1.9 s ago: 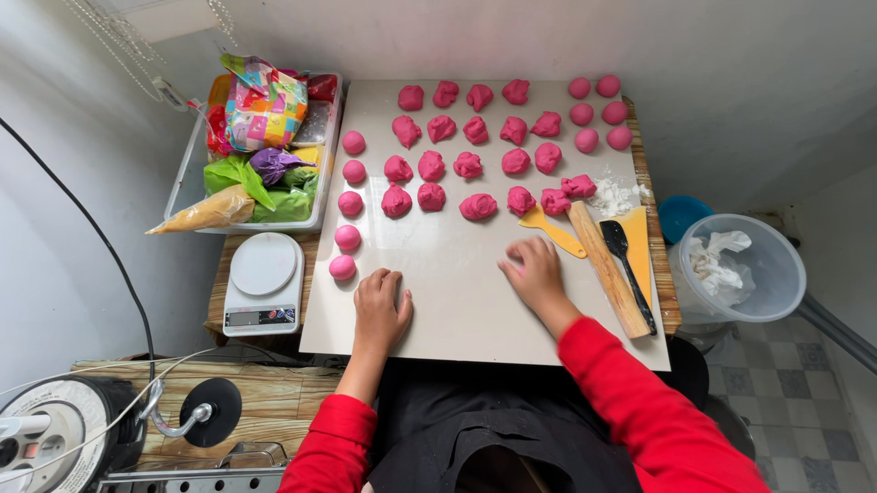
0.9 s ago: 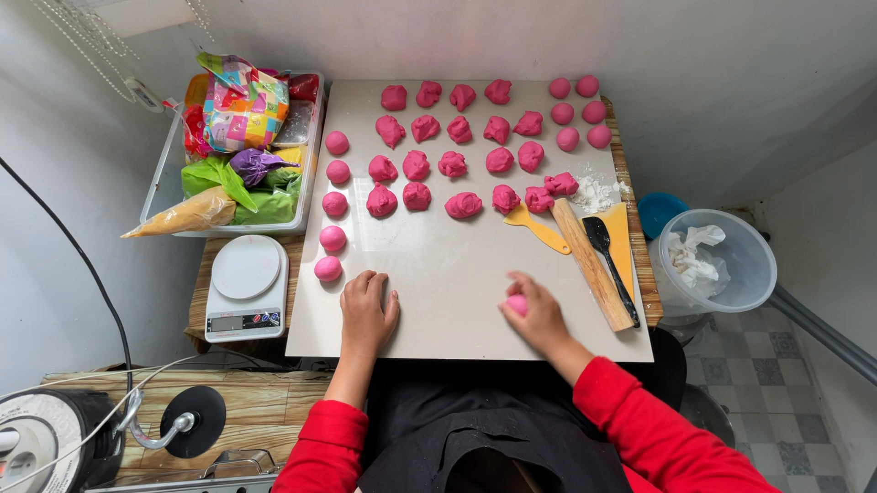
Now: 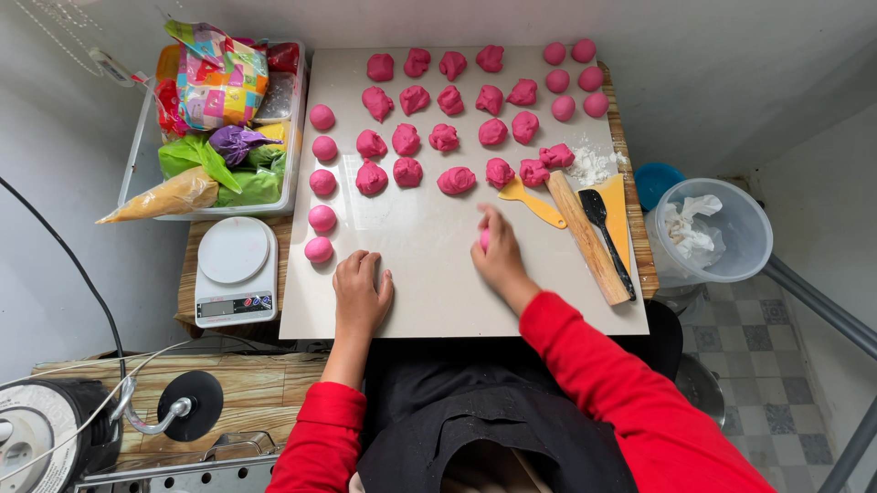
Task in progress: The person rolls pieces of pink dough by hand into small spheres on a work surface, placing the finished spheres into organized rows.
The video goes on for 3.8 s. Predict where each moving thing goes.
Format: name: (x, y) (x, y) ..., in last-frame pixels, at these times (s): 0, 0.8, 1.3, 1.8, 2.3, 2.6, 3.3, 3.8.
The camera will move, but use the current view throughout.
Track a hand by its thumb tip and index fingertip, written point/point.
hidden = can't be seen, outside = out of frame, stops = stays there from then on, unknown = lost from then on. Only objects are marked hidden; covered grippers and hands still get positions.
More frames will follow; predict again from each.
pink dough ball: (485, 240) (500, 268) (505, 265) (533, 50) (522, 50) stops
pink dough piece: (522, 93) (522, 93) (522, 93) (522, 93) (522, 93) (522, 93) (547, 233) (471, 262)
right hand: (481, 244)/(482, 207) (495, 294)/(526, 235) (505, 283)/(493, 236) (522, 63)/(540, 25) (519, 62)/(521, 35) (536, 44)/(535, 30) (544, 208)/(543, 220) (434, 228)/(461, 224)

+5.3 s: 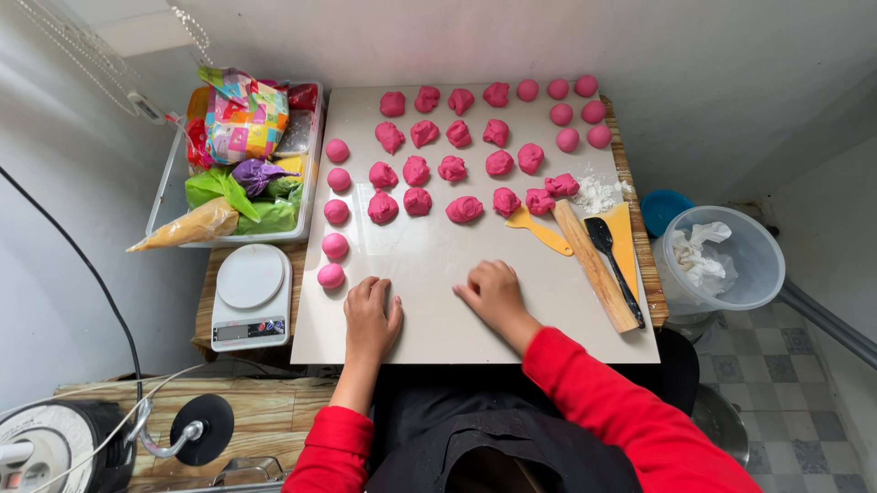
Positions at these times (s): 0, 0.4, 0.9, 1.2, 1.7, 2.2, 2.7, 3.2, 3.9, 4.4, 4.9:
pink dough piece: hidden hidden (522, 293) hidden hidden hidden (519, 281) (516, 289) (498, 277) (503, 298) (505, 300)
right hand: (455, 289)/(476, 292) (477, 275)/(498, 267) (509, 291)/(511, 281) (463, 275)/(466, 264) (467, 266)/(479, 243) (494, 263)/(506, 236) (501, 279)/(513, 246) (498, 292)/(508, 257) (474, 279)/(492, 235) (542, 292)/(561, 263) (501, 309)/(493, 287)

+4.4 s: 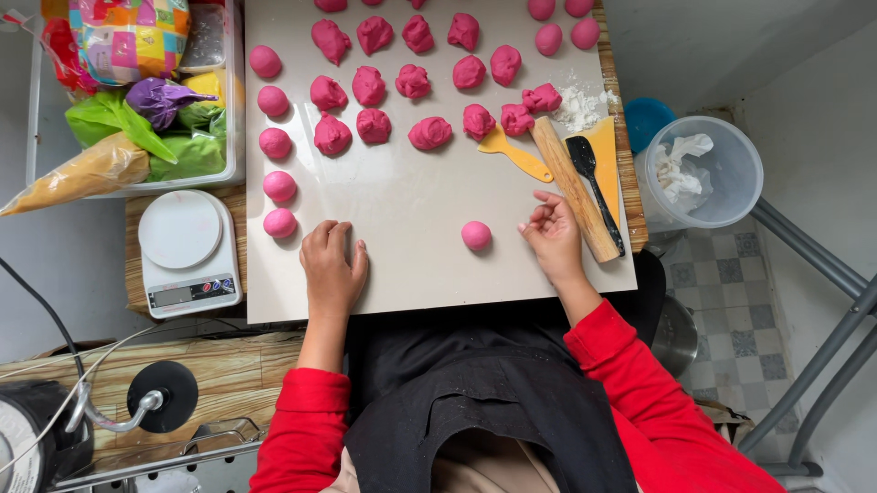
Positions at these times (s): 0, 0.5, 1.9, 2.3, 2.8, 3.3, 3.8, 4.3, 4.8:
pink dough piece: (476, 236) (478, 238) (502, 6) stops
pink dough piece: (506, 64) (506, 64) (520, 61) (472, 222) (470, 214) stops
pink dough piece: (541, 99) (541, 99) (541, 99) (541, 99) (541, 99) (541, 99) (541, 99) (538, 99) (486, 84)
right hand: (518, 226)/(539, 193) (475, 251)/(465, 226) (519, 24)/(520, 54) (465, 232)/(477, 218) (573, 112)/(592, 89) (593, 105)/(611, 89) (556, 120)/(567, 92) (548, 103)/(536, 79) (492, 80)/(499, 49)

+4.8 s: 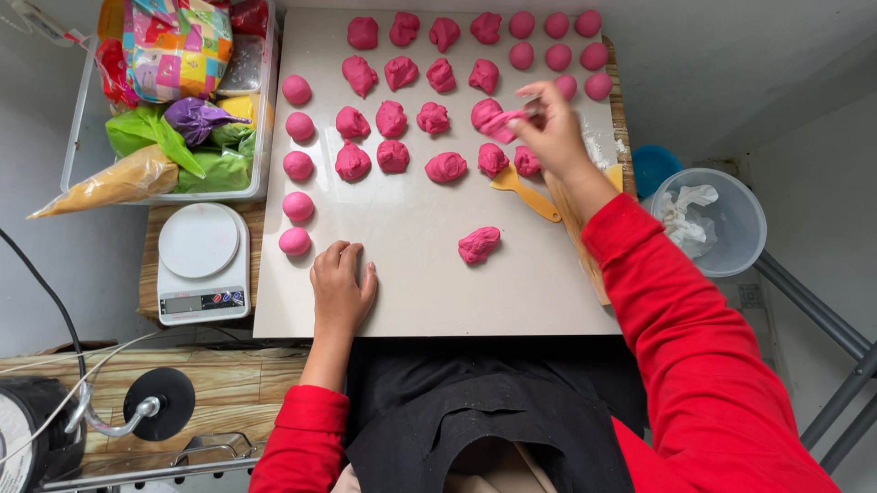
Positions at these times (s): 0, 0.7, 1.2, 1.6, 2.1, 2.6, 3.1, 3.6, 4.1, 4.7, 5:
pink dough piece: (478, 245) (478, 245) (487, 255) (494, 262) (484, 293) hidden hidden hidden (488, 256) (469, 257) (460, 258)
pink dough piece: (504, 126) (383, 205) stops
left hand: (369, 266)/(360, 249) (369, 265)/(357, 246) (369, 266)/(357, 247) (371, 265)/(361, 246) (370, 268)/(360, 249) (370, 267)/(360, 249) (370, 267)/(360, 249) (374, 269)/(363, 249) (493, 281)/(497, 246) (468, 274)/(464, 269) (482, 226)/(477, 218)
right hand: (510, 123)/(518, 96) (563, 159)/(561, 193) (423, 227)/(446, 221) (473, 265)/(495, 258) (469, 291)/(486, 295) (439, 266)/(451, 265) (432, 224)/(452, 224) (448, 230)/(473, 224) (539, 254)/(547, 243) (538, 247)/(546, 241) (533, 247)/(538, 244)

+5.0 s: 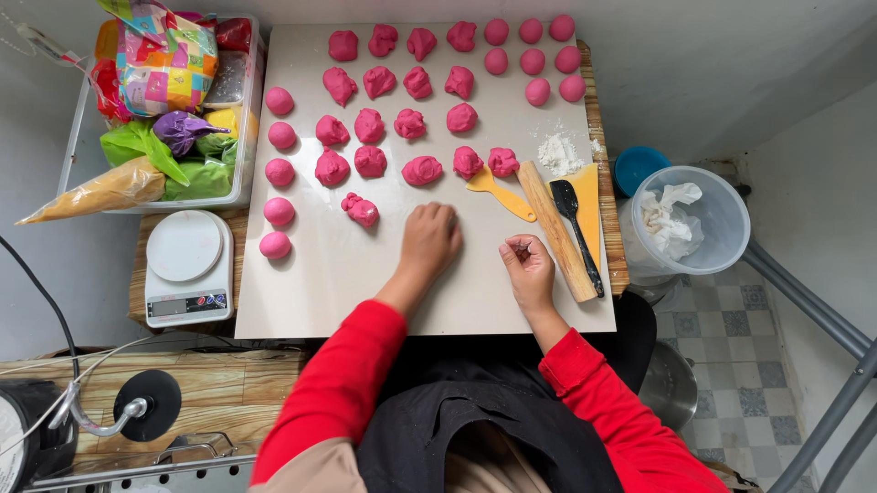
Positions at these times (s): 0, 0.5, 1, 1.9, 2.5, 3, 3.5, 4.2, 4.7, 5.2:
pink dough piece: (435, 259) (421, 260) (442, 265) hidden hidden hidden (421, 237) (418, 235) (416, 233) (429, 247)
left hand: (456, 227)/(450, 219) (432, 258)/(428, 234) (449, 272)/(447, 243) (445, 214)/(430, 177) (456, 225)/(433, 187) (462, 230)/(433, 183) (443, 241)/(413, 195) (459, 218)/(434, 180) (435, 235)/(407, 189) (446, 251)/(418, 204)

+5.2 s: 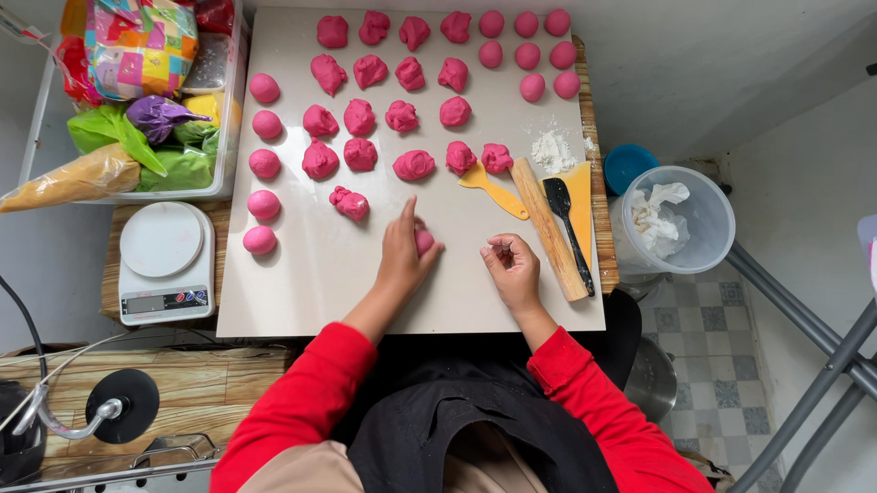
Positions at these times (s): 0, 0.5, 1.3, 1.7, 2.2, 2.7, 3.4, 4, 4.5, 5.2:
pink dough piece: (422, 242) (428, 256) (365, 170) (278, 21) stops
left hand: (439, 247)/(412, 198) (438, 278)/(395, 218) (371, 188)/(350, 152) (285, 30)/outside (281, 28)/outside (383, 9)/outside (567, 177)/(570, 151) (473, 18)/(472, 1) (466, 5)/(467, 3) (470, 206)/(452, 212)
right hand: (484, 248)/(491, 244) (483, 249)/(493, 243) (482, 249)/(490, 242) (486, 241)/(492, 238) (488, 237)/(493, 236) (493, 237)/(492, 235) (521, 236)/(496, 246) (513, 231)/(497, 245) (509, 227)/(499, 242) (490, 239)/(484, 248)

